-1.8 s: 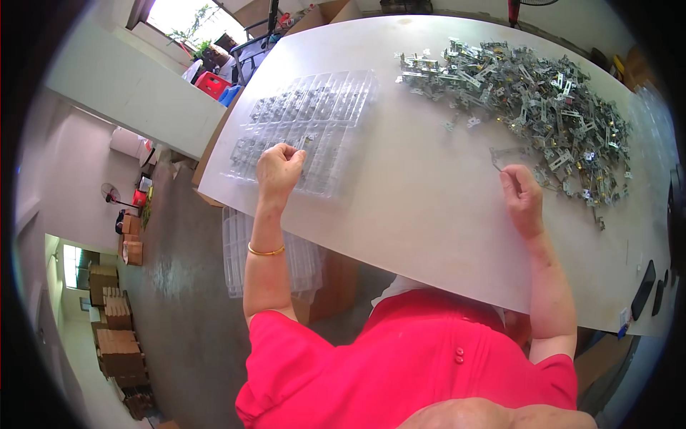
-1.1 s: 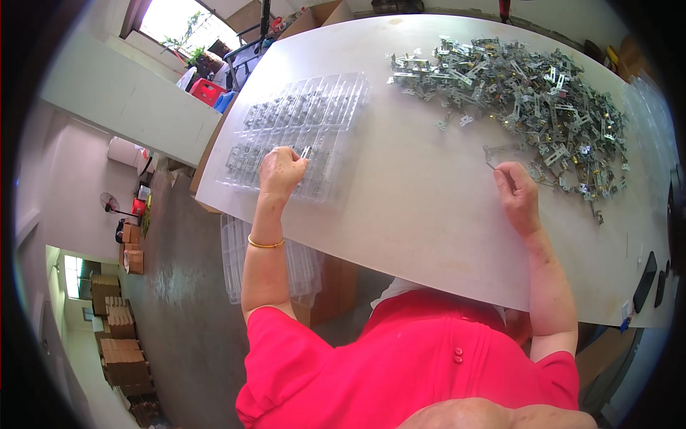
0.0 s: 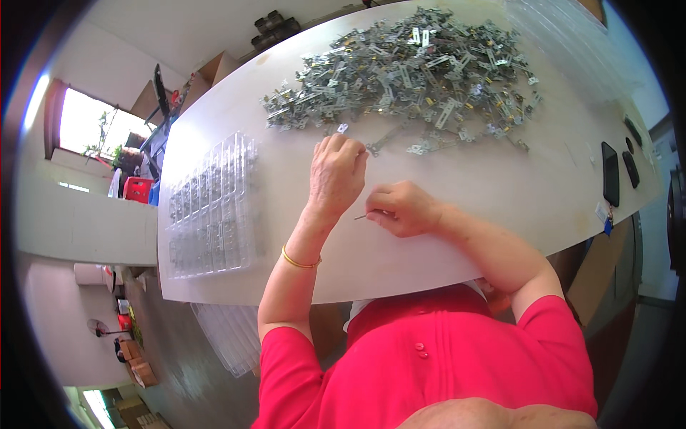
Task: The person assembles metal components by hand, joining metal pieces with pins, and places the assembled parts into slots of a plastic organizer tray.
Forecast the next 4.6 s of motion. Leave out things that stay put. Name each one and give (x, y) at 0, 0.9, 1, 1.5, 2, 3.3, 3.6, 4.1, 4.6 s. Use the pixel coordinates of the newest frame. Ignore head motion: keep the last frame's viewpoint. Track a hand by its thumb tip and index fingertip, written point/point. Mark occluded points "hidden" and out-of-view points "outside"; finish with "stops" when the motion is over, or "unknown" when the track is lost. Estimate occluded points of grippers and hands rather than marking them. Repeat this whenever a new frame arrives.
thin metal pin tool: (362, 217) (358, 220) (357, 221) (358, 220) hidden hidden (353, 102) (344, 114) (350, 119)
slotted metal bracket: (439, 143) (439, 143) (439, 143) (439, 143) (446, 142) (368, 144) (350, 139) stops
left hand: (363, 154)/(360, 151) (396, 147)/(396, 141) (395, 147)/(395, 141) (417, 142)/(417, 136) (435, 144)/(432, 144) (359, 146)/(366, 132) (350, 142)/(351, 126) (350, 139)/(347, 125) (355, 141)/(349, 126)
right hand: (374, 216)/(374, 212) (369, 222)/(370, 218) (368, 221)/(367, 218) (369, 220)/(362, 216) (373, 219)/(362, 213) (382, 169)/(384, 171) (362, 105)/(365, 105) (356, 115)/(356, 111) (364, 119)/(364, 117)

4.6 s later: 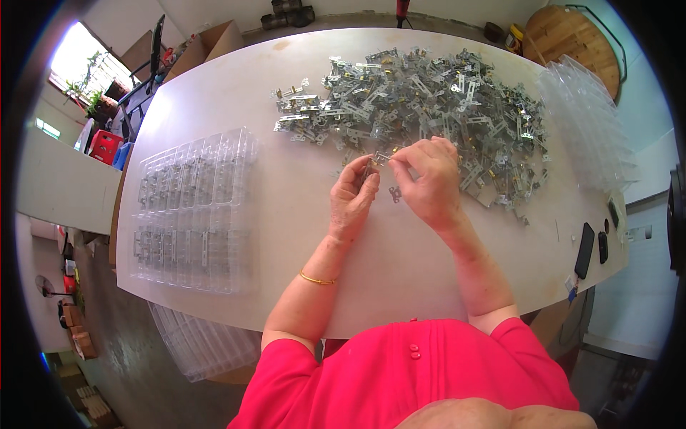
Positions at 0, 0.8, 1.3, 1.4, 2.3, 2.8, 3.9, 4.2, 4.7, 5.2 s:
thin metal pin tool: (385, 157) (386, 166) (397, 152) (393, 155) (393, 160) (395, 168) (403, 152) (390, 170) stops
slotted metal bracket: (372, 168) (373, 188) (368, 172) (368, 172) (371, 169) (379, 176) (396, 188) (386, 181) (383, 164) (363, 168)
left hand: (376, 177)/(371, 156) (383, 185)/(382, 165) (369, 174)/(365, 156) (369, 174)/(365, 156) (375, 178)/(370, 157) (380, 186)/(377, 164) (392, 198)/(393, 180) (386, 186)/(385, 174) (371, 179)/(377, 156) (351, 168)/(360, 152)
right hand: (398, 161)/(401, 160) (396, 166)/(398, 166) (406, 155)/(409, 154) (403, 159)/(405, 160) (401, 164)/(406, 165) (404, 172)/(403, 167) (408, 160)/(409, 163) (401, 174)/(401, 172) (414, 143)/(410, 149) (402, 164)/(403, 169)

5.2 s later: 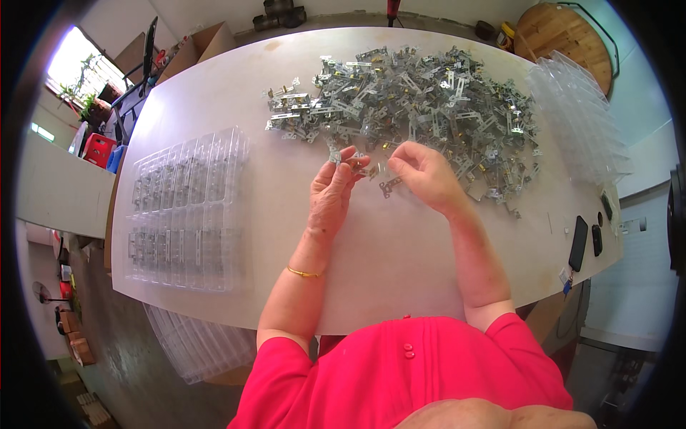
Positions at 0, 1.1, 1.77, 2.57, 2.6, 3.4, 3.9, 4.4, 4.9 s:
thin metal pin tool: (385, 164) (373, 169) (371, 170) (375, 165) (375, 165) (379, 171) (375, 173) (374, 178) (378, 165)
slotted metal bracket: (354, 164) (361, 186) (370, 195) (358, 182) (358, 182) (368, 190) (368, 194) (370, 198) (372, 191)
left hand: (341, 164)/(350, 149) (360, 172)/(363, 169) (383, 189)/(383, 184) (351, 167)/(361, 167) (351, 168)/(361, 167) (368, 180)/(371, 175) (375, 184)/(369, 174) (381, 191)/(375, 180) (378, 185)/(373, 177)
right hand: (392, 160)/(393, 164) (382, 169)/(388, 171) (383, 171)/(386, 170) (386, 167)/(391, 169) (386, 167)/(391, 169) (392, 172)/(397, 173) (392, 174)/(386, 180) (385, 173)/(387, 183) (387, 165)/(389, 171)

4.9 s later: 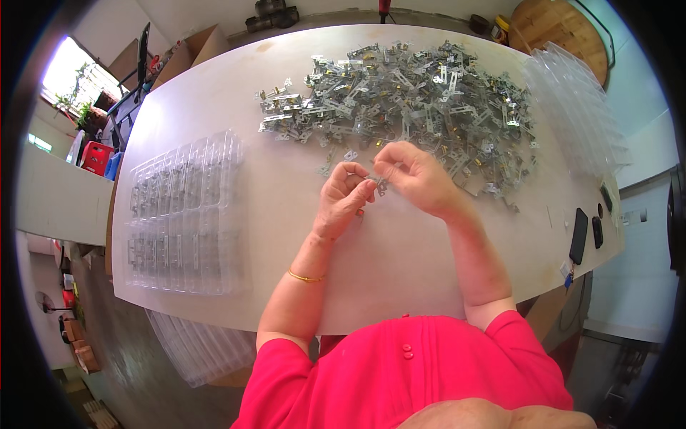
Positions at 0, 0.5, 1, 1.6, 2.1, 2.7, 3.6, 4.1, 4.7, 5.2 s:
thin metal pin tool: (372, 163) (370, 171) (368, 171) (366, 171) (372, 171) (379, 170) (389, 167) (399, 151) (358, 214) (330, 256)
slotted metal bracket: (367, 190) (366, 189) (379, 182) (362, 162) (372, 166) (384, 166) (400, 188) (397, 169) (282, 179) (193, 179)
left hand: (373, 183)/(367, 175) (379, 190)/(370, 174) (377, 195)/(383, 162) (360, 180)/(356, 146) (374, 183)/(362, 144) (382, 185)/(375, 146) (382, 200)/(395, 177) (392, 184)/(385, 172) (280, 170)/(279, 167) (190, 174)/(186, 178)
right hand: (381, 163)/(383, 169) (379, 171)/(383, 177) (383, 157)/(387, 165) (377, 172)/(380, 172) (382, 180)/(385, 182) (387, 178)/(391, 180) (398, 164)/(400, 168) (406, 150)/(410, 153) (362, 187)/(365, 189) (342, 254)/(342, 251)

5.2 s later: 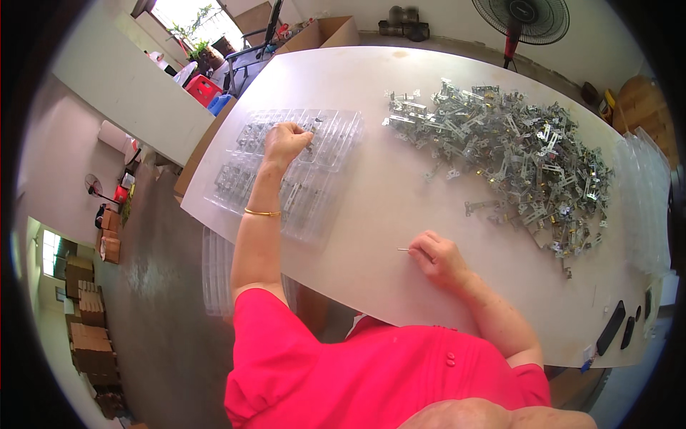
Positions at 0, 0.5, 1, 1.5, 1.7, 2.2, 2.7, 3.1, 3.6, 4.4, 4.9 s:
thin metal pin tool: (404, 250) (403, 250) (401, 251) (395, 256) (394, 256) (393, 255) (393, 261) (441, 236) (498, 203) stops
slotted metal bracket: (483, 205) (483, 205) (483, 205) (483, 205) (483, 205) (487, 202) (478, 202) (465, 200) (483, 201) (486, 202) (487, 207)
left hand: (310, 134)/(304, 136) (310, 137)/(307, 136) (314, 138)/(310, 134) (466, 197)/(462, 184) (476, 207)/(472, 191) (474, 202)/(472, 198) (467, 206)/(462, 200) (469, 198)/(466, 189) (474, 210)/(476, 195) (472, 209)/(479, 194) (472, 212)/(483, 198)
right hand: (415, 252)/(416, 250) (415, 252)/(416, 250) (413, 255)/(415, 253) (405, 260)/(407, 256) (405, 261)/(406, 257) (400, 259)/(402, 254) (403, 263)/(406, 260) (444, 250)/(444, 247) (499, 213)/(497, 210) (496, 219)/(498, 213) (495, 219)/(498, 210)

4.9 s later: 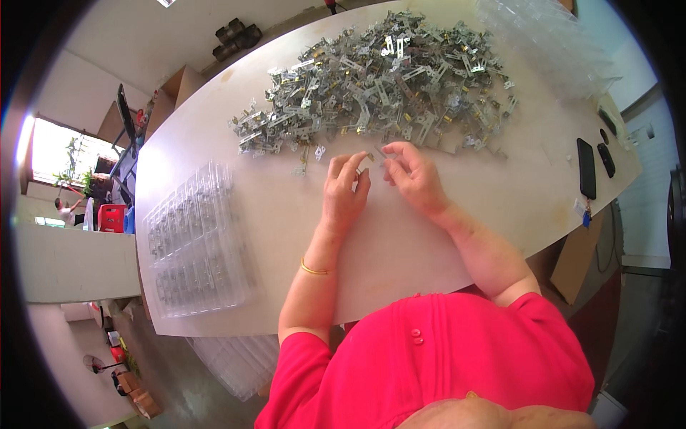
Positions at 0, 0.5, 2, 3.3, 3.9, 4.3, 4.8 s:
slotted metal bracket: (371, 159) (378, 164) (375, 160) (378, 168) (364, 162) (360, 174) (365, 162)
left hand: (363, 171)/(362, 152) (370, 177)/(372, 159) (369, 174)/(367, 156) (376, 181)/(371, 161) (356, 166)/(361, 153) (346, 164)/(355, 163) (354, 162)/(366, 172)
right hand: (388, 162)/(386, 152) (390, 161)/(391, 158) (392, 159)/(388, 158) (392, 166)/(395, 165) (393, 159)/(389, 163) (386, 172)/(387, 177) (386, 168)/(384, 170)

